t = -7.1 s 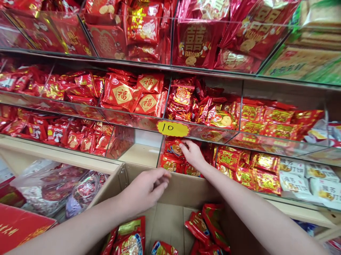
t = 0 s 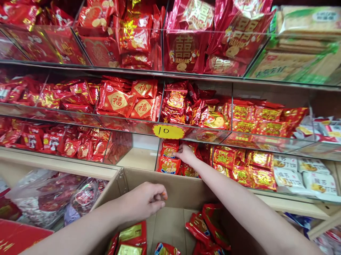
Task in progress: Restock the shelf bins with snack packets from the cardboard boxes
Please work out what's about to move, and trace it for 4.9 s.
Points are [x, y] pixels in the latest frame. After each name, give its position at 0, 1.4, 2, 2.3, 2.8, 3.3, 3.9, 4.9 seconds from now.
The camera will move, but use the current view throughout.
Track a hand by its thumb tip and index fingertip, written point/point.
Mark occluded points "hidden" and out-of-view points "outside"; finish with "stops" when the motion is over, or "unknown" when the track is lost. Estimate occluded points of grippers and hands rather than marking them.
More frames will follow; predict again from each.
red snack packet: [131, 251] [144, 250] [166, 183] [169, 174] [173, 176] [163, 189] [161, 180] [197, 165]
left hand: [164, 204]/[166, 205] [150, 247]/[147, 241] [165, 180]/[160, 166] [165, 184]/[160, 159] [162, 182]/[158, 162] [158, 174]/[160, 159] [159, 173]/[153, 157] [166, 186]/[167, 169]
right hand: [173, 155]/[177, 149] [160, 206]/[159, 201] [170, 174]/[168, 173] [172, 183]/[169, 166] [184, 190]/[172, 171] [181, 186]/[166, 172] [170, 191]/[177, 188] [201, 160]/[198, 154]

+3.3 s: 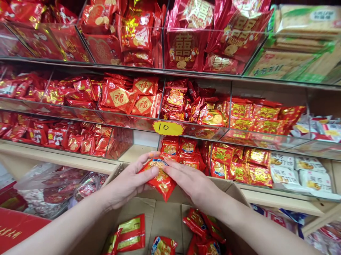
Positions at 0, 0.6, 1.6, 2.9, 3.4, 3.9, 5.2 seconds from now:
red snack packet: [160, 176] [159, 170] [194, 159] [188, 147] stops
left hand: [157, 166]/[159, 153] [158, 165]/[153, 151] [165, 178]/[166, 162] [157, 229]/[164, 221] [154, 236]/[162, 224] [176, 235]/[184, 224] [174, 164]/[178, 158]
right hand: [179, 178]/[164, 164] [168, 182]/[175, 180] [199, 155]/[196, 150] [190, 147]/[194, 144] [188, 153]/[187, 146] [193, 237]/[182, 216] [195, 173]/[192, 174]

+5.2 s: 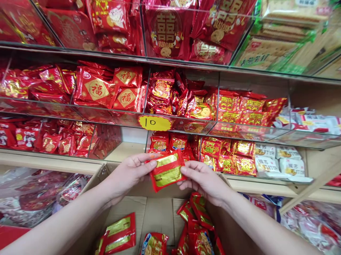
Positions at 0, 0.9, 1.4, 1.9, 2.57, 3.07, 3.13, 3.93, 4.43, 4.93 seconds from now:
red snack packet: [167, 171] [162, 168] [169, 198] [169, 194] [175, 145] stops
left hand: [160, 163]/[164, 156] [161, 163]/[164, 152] [173, 194]/[173, 176] [173, 194]/[170, 182] [166, 194]/[172, 179] [168, 207]/[175, 203] [167, 210]/[175, 206] outside/[163, 230] [162, 162]/[166, 161] [154, 154]/[158, 148]
right hand: [182, 171]/[180, 172] [178, 177]/[178, 170] [174, 189]/[172, 182] [176, 193]/[172, 169] [182, 148]/[176, 139] [181, 147]/[180, 142] [180, 147]/[180, 142] outside [166, 179]/[167, 172] [175, 157]/[171, 168]

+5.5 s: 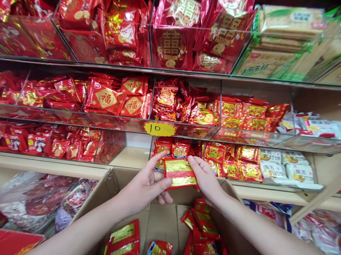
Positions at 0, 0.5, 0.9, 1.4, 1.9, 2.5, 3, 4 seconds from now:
red snack packet: [180, 173] [179, 169] [174, 171] hidden [169, 192] [174, 192] [172, 179] [160, 147]
left hand: [173, 178]/[164, 153] [166, 172]/[159, 153] [172, 171]/[163, 157] [172, 172]/[168, 153] [175, 180]/[172, 174] [171, 177]/[167, 172] [166, 168]/[162, 164] [171, 214]/[176, 213]
right hand: [190, 156]/[189, 167] [191, 156]/[193, 168] [175, 186]/[176, 189] [180, 170]/[179, 162] [179, 175]/[181, 174] [175, 198]/[174, 187] [175, 187]/[177, 174] [169, 152]/[172, 146]

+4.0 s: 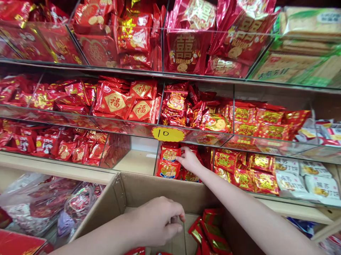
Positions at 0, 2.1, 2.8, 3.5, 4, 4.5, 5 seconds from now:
red snack packet: hidden outside [181, 179] [178, 191] [185, 201] [185, 196] [188, 206]
left hand: [182, 228]/[187, 227] outside/[159, 247] [170, 169]/[165, 172] [179, 186]/[176, 167] [177, 182]/[175, 180] [176, 186]/[170, 181] [174, 183]/[170, 186]
right hand: [177, 157]/[179, 150] [183, 152]/[181, 149] [185, 185]/[179, 182] [190, 177]/[186, 176] [190, 177]/[189, 183] [188, 179]/[185, 182] [188, 179]/[185, 183]

